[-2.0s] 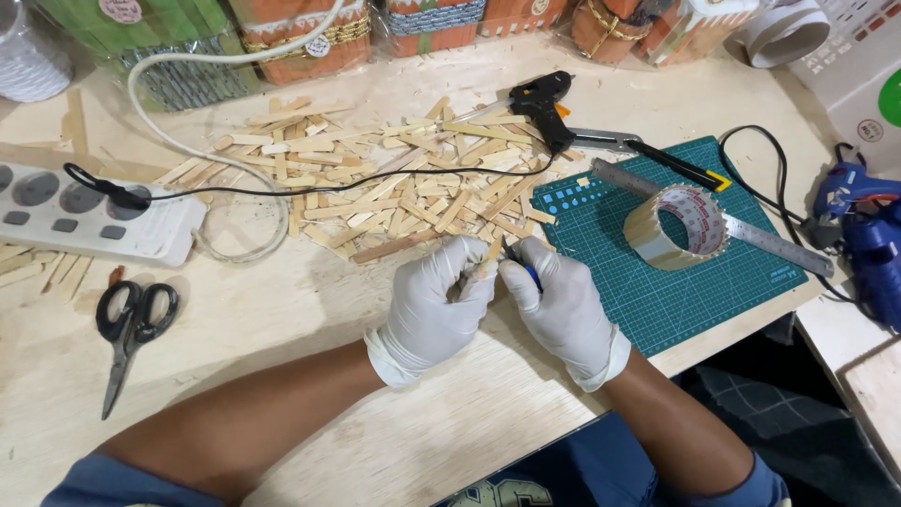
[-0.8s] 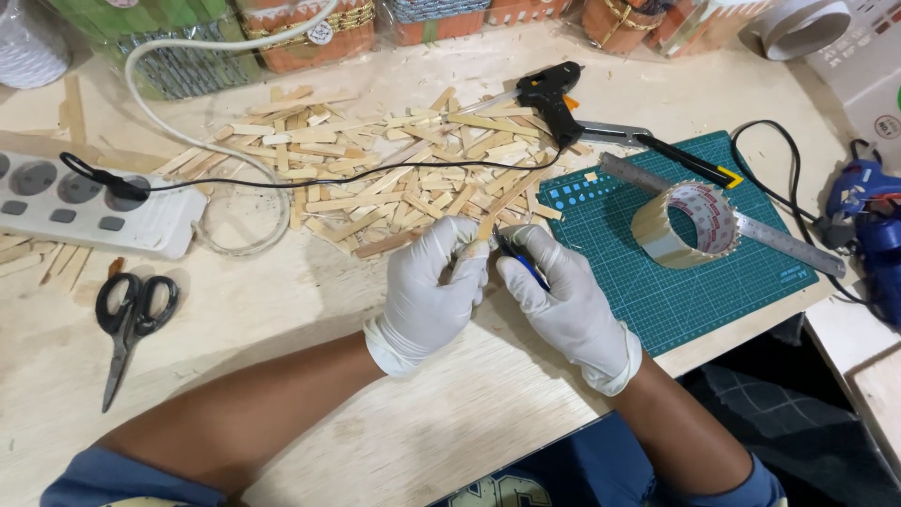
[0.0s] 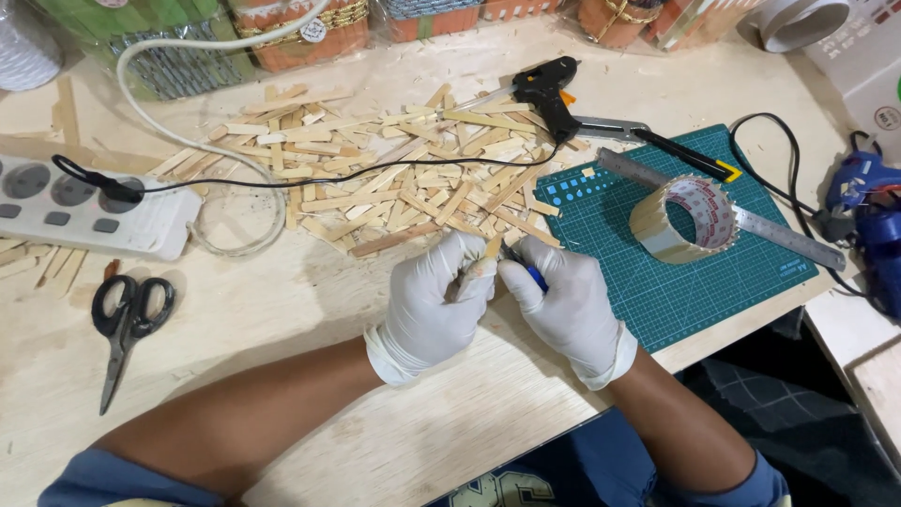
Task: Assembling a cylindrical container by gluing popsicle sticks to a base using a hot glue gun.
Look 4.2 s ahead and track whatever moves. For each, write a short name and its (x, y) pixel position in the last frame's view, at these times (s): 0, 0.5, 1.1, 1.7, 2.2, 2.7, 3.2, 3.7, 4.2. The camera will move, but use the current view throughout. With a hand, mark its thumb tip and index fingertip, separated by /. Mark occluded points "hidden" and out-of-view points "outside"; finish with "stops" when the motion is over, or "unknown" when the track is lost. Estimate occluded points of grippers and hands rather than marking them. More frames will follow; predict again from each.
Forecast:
pointed wooden popsicle stick: (490, 252) (486, 243) (491, 249) (487, 239) (479, 225) (478, 221) (498, 228) (484, 227) (494, 233)
blue-handled cutting pliers: (529, 269) (525, 264) (530, 265) (542, 240) (514, 257) (518, 280) stops
left hand: (483, 254)/(487, 267) (477, 248)/(480, 263) (481, 251)/(479, 269) (483, 251)/(488, 264) (482, 232)/(476, 225) (486, 223)/(480, 216) (494, 223)/(496, 216) (481, 216)/(479, 207) (499, 233)/(495, 225)
right hand: (498, 262)/(518, 278) (497, 259)/(504, 258) (507, 258)/(511, 259) (522, 237)/(529, 240) (498, 274)/(516, 238) (496, 255)/(498, 256) (493, 254)/(498, 250) (489, 269)/(498, 245) (502, 251)/(501, 244)

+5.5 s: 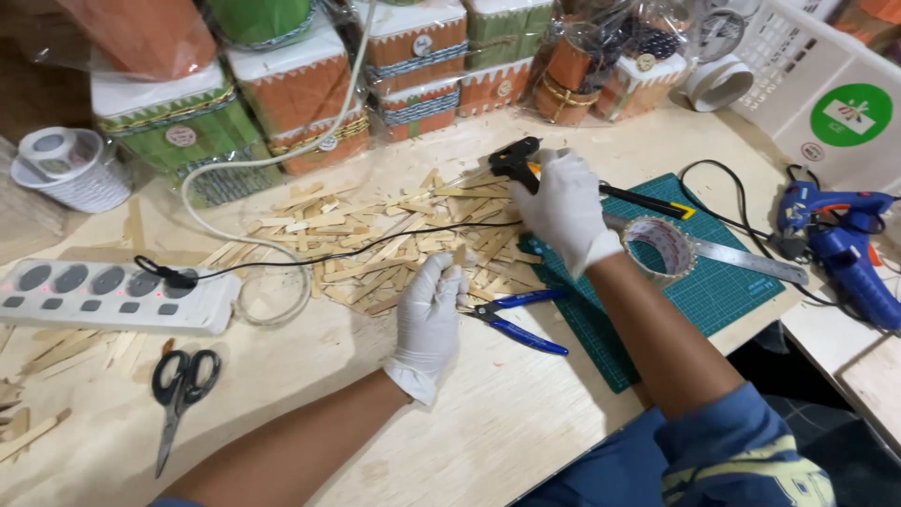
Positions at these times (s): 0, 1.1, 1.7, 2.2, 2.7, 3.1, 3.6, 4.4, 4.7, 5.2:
pointed wooden popsicle stick: (458, 261) (432, 219) stops
black hot glue gun: (517, 162) (546, 139) (496, 202) (490, 208) (488, 208) (488, 208) (487, 210) (484, 212) (484, 215) (517, 166)
left hand: (455, 266)/(469, 259) (430, 236)/(435, 230) (422, 231)/(423, 229) stops
right hand: (507, 188)/(534, 170) (553, 160)/(530, 152) (491, 225)/(504, 239) (488, 234)/(497, 244) (485, 235)/(498, 248) (481, 234)/(501, 252) (483, 233)/(502, 251) (479, 230)/(496, 246) (471, 231)/(489, 245) (520, 184)/(509, 190)

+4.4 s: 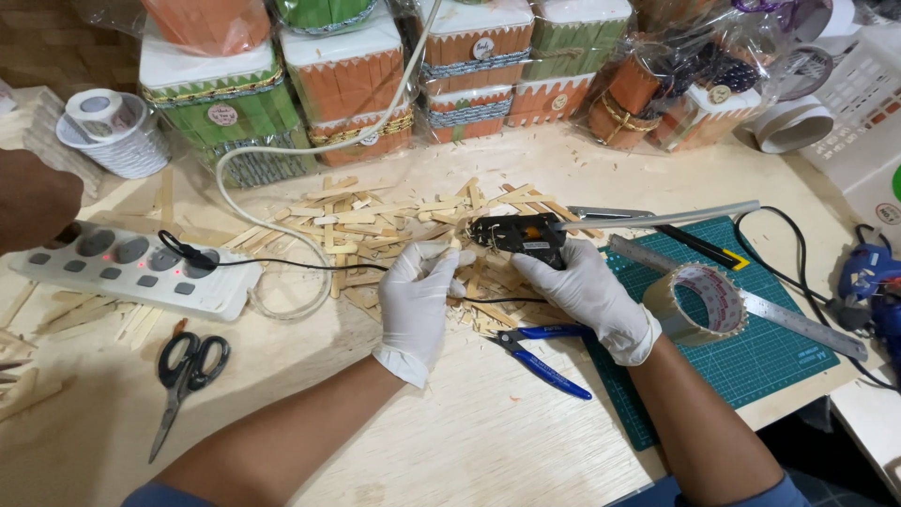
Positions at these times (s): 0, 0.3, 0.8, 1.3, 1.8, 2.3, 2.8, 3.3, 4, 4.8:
pointed wooden popsicle stick: (458, 237) (458, 237) (459, 236) (472, 250) (485, 264) (478, 249) (486, 249) (491, 254) (493, 251) (669, 362)
black hot glue gun: (521, 235) (520, 238) (561, 189) (558, 183) (557, 193) stops
left hand: (460, 249)/(458, 252) (461, 254)/(461, 256) (457, 254)/(458, 251) (486, 288)/(487, 291) (479, 276)/(477, 271) (468, 268)/(471, 274) (477, 266)/(481, 266) (482, 269)/(484, 276) (484, 268)/(488, 271) (631, 363)/(632, 380)
right hand: (514, 255)/(530, 274) (505, 255)/(521, 271) (564, 210)/(550, 213) (556, 204)/(577, 183) (543, 224)/(577, 186) (553, 225)/(559, 219) (506, 266)/(520, 242) (503, 261)/(511, 251) (511, 260)/(523, 251) (654, 381)/(645, 359)

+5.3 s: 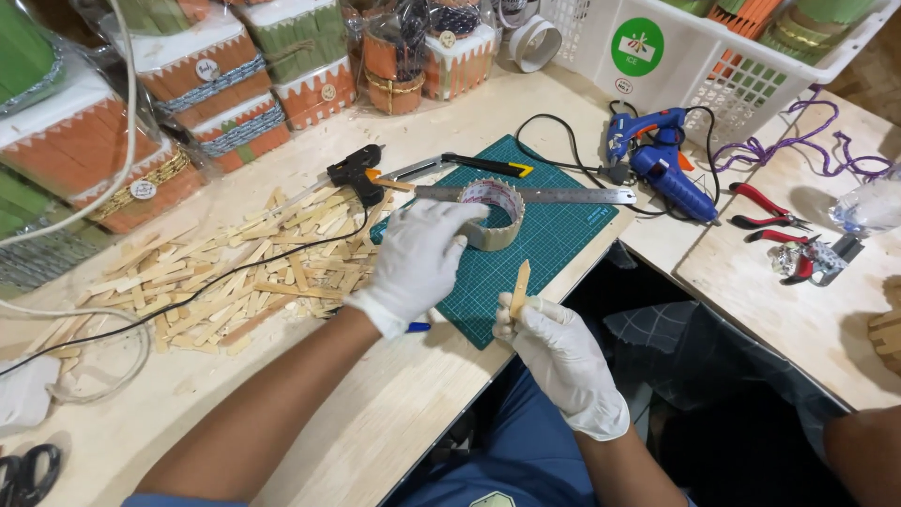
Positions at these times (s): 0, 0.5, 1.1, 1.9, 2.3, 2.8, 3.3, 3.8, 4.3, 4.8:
pointed wooden popsicle stick: (520, 289) (522, 288) (504, 245) (467, 241) (464, 245) (462, 249) (468, 255) stops
stick-covered cylindrical container: (490, 214) (483, 226) (484, 239) (460, 229) (458, 229) (458, 232) (460, 239) stops
left hand: (463, 242)/(482, 220) (480, 240)/(471, 234) (487, 278)/(483, 254) (473, 264)/(470, 253) (473, 261)/(463, 258) (468, 259)/(457, 268) (458, 252)/(451, 272) (459, 251)/(457, 261) (456, 258)/(455, 264) (461, 258)/(459, 268)
right hand: (515, 307)/(508, 304) (521, 308)/(514, 299) (505, 260)/(519, 251) (482, 253)/(484, 248) (481, 256)/(478, 250) (481, 257)/(476, 254) (487, 259)/(486, 252) (483, 265)/(483, 269) (479, 265)/(491, 258) (480, 263)/(483, 272)

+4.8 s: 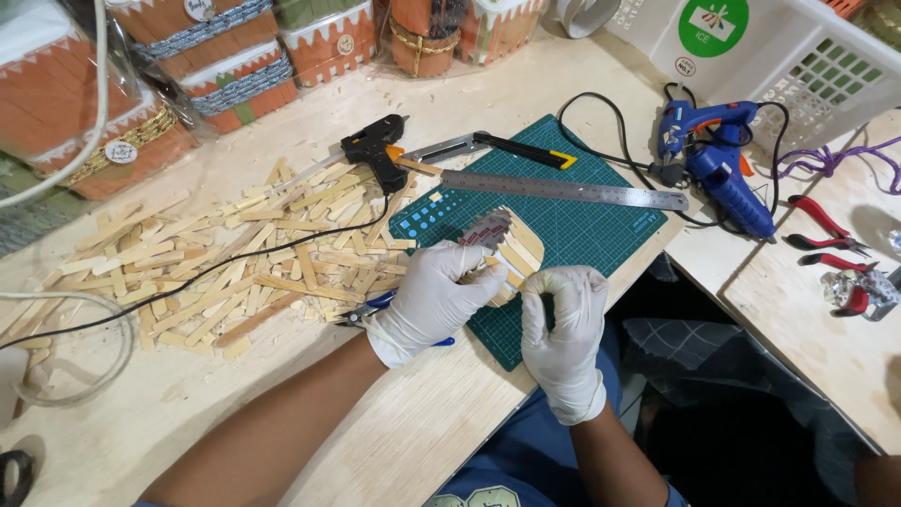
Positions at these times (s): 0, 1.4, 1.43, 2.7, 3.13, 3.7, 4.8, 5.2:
left hand: (497, 269)/(492, 279) (497, 266)/(489, 270) (497, 266)/(489, 270) (492, 261)/(491, 269) (494, 263)/(492, 261) (494, 264)/(491, 261) (524, 290)/(514, 262) (523, 296)/(516, 277)

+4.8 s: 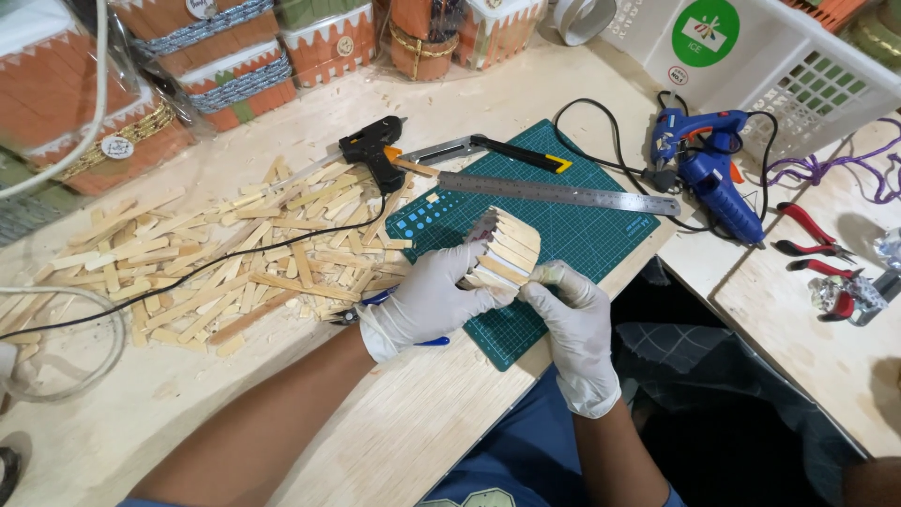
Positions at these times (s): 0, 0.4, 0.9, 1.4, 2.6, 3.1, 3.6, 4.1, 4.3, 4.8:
stick-covered cylindrical container: (501, 251) (504, 255) (503, 255) (508, 251) (508, 256) (510, 250) (525, 247) (523, 247) (517, 247) (523, 270)
left hand: (522, 290)/(512, 264) (521, 297)/(514, 279) (521, 297)/(511, 281) (522, 295)/(516, 272) (520, 298)/(511, 274) (500, 270)/(497, 255) (496, 259)/(496, 245) (484, 250)/(482, 250) (452, 223)/(455, 227) (488, 290)/(500, 220)
right hand: (518, 285)/(520, 284) (517, 292)/(522, 291) (516, 292)/(523, 296) (524, 287)/(528, 289) (522, 290)/(525, 296) (515, 287)/(525, 289) (522, 281)/(530, 282) (520, 282)/(530, 286) (521, 280)/(530, 282) (540, 303)/(537, 289)

